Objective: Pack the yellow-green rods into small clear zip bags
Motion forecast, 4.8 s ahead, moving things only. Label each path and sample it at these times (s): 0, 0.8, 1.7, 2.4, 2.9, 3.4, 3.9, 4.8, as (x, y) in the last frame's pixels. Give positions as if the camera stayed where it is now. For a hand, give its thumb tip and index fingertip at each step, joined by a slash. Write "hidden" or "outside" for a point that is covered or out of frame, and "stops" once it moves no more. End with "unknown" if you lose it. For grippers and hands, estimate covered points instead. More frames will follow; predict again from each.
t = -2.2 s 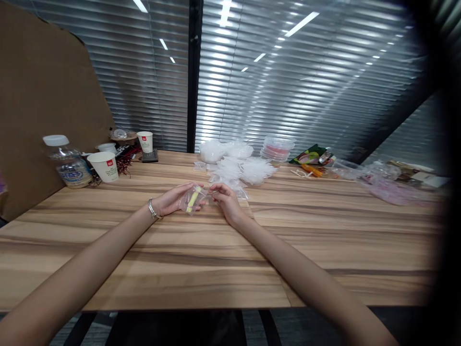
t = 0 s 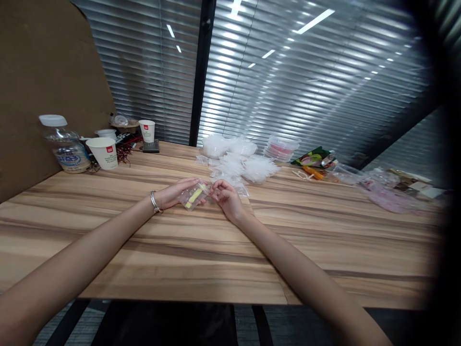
small clear zip bag containing a yellow-green rod: (194, 196) (195, 197) (193, 197) (189, 198) (193, 199) (205, 180) (207, 185) (204, 188)
left hand: (200, 181)/(209, 185) (200, 181)/(209, 184) (199, 182)/(207, 186) (200, 183)/(207, 187) (199, 183)/(206, 182) (196, 181)/(199, 178) (197, 182)/(200, 180) (195, 179)/(197, 176)
right hand: (219, 197)/(216, 188) (218, 194)/(217, 187) (213, 197)/(204, 187) (201, 204)/(199, 185) (203, 197)/(202, 192) (215, 186)/(217, 182) (215, 185)/(214, 180) (216, 184)/(212, 186)

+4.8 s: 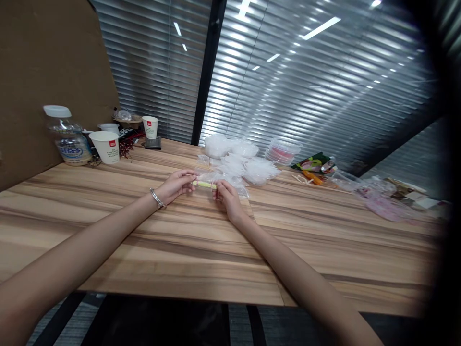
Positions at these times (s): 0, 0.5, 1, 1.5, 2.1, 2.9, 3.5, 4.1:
right hand: (218, 184)/(213, 185) (217, 185)/(223, 179) (218, 184)/(215, 190) (216, 186)/(215, 175) (217, 186)/(217, 183) (216, 188)/(216, 185) (218, 188)/(216, 181) (222, 187)/(221, 190)

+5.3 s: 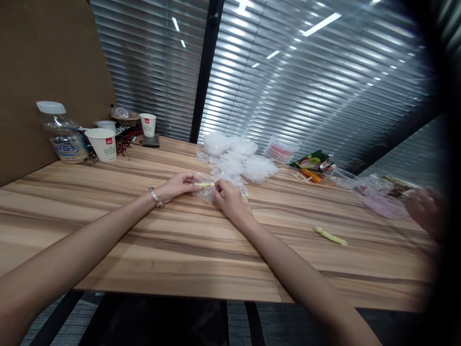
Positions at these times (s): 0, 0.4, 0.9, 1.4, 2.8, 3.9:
small clear zip bag containing a yellow-green rod: (206, 187) (203, 189) (204, 189) (204, 189) (197, 176) (199, 179)
left hand: (203, 188)/(205, 184) (204, 194)/(207, 188) (206, 195)/(208, 190) (207, 190)/(207, 190) (198, 176)/(199, 175) (199, 179)/(201, 178)
right hand: (215, 188)/(216, 191) (215, 190)/(217, 197) (214, 191)/(218, 200) (213, 192)/(218, 200) (341, 247)/(323, 232) (216, 200)/(212, 197)

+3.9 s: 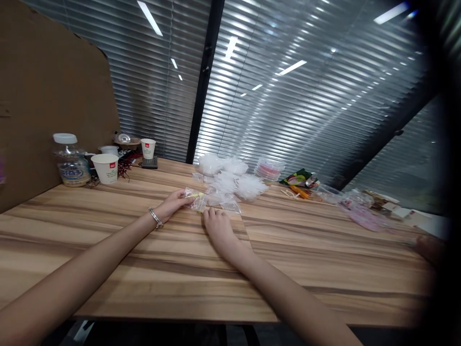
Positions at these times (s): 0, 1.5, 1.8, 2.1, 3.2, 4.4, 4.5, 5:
yellow-green rod: hidden (210, 204) (207, 200) (210, 201) (204, 205) (203, 205) stops
right hand: (212, 218)/(209, 216) (217, 204)/(219, 200) (222, 202)/(219, 198) (223, 201)/(222, 196) (219, 202)/(218, 201) (218, 203)/(216, 201) (216, 205)/(214, 203) (214, 205)/(214, 203)

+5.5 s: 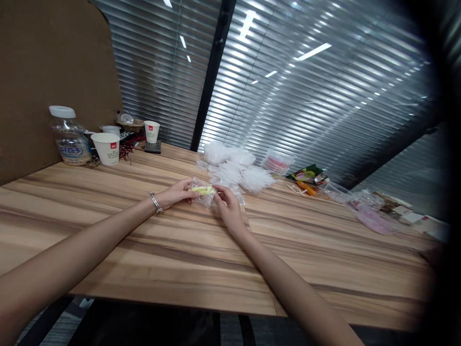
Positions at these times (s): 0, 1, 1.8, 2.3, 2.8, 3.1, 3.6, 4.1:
yellow-green rod: (205, 192) (210, 191) (211, 191) (227, 190) (231, 191) (233, 191) (231, 192) (226, 197)
left hand: (203, 194)/(203, 187) (201, 194)/(203, 188) (201, 190)/(201, 185) (200, 190)/(199, 185) (197, 185)/(197, 182) (201, 189)/(200, 185) stops
right hand: (217, 195)/(214, 186) (221, 192)/(222, 185) (221, 192)/(224, 191) (241, 187)/(241, 190) (230, 191)/(223, 189) (224, 192)/(220, 184) (222, 192)/(218, 185) (218, 195)/(217, 190)

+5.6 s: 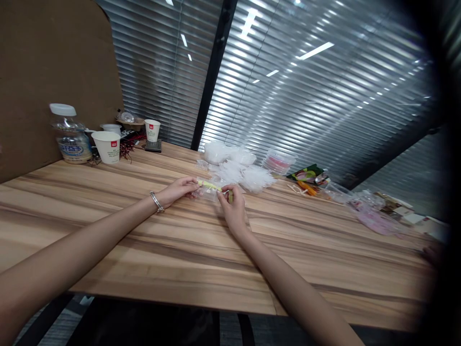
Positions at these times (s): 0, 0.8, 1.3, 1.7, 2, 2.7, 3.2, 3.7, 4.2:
yellow-green rod: (228, 194) (222, 197) (219, 197) (223, 195) (221, 196) (216, 200) (213, 200) (221, 197) (219, 199)
left hand: (202, 185)/(202, 188) (198, 181)/(199, 183) (198, 182)/(198, 184) (198, 182)/(198, 185) (198, 181)/(197, 185) (201, 185)/(203, 182) (202, 191)/(205, 183) (211, 198)/(210, 185) (212, 203)/(208, 176)
right hand: (221, 192)/(223, 190) (214, 196)/(211, 195) (211, 198)/(212, 193) (220, 193)/(217, 190) (216, 195)/(219, 188) (208, 201)/(211, 186) (207, 204)/(209, 186) (215, 196)/(212, 191) (211, 199)/(212, 193)

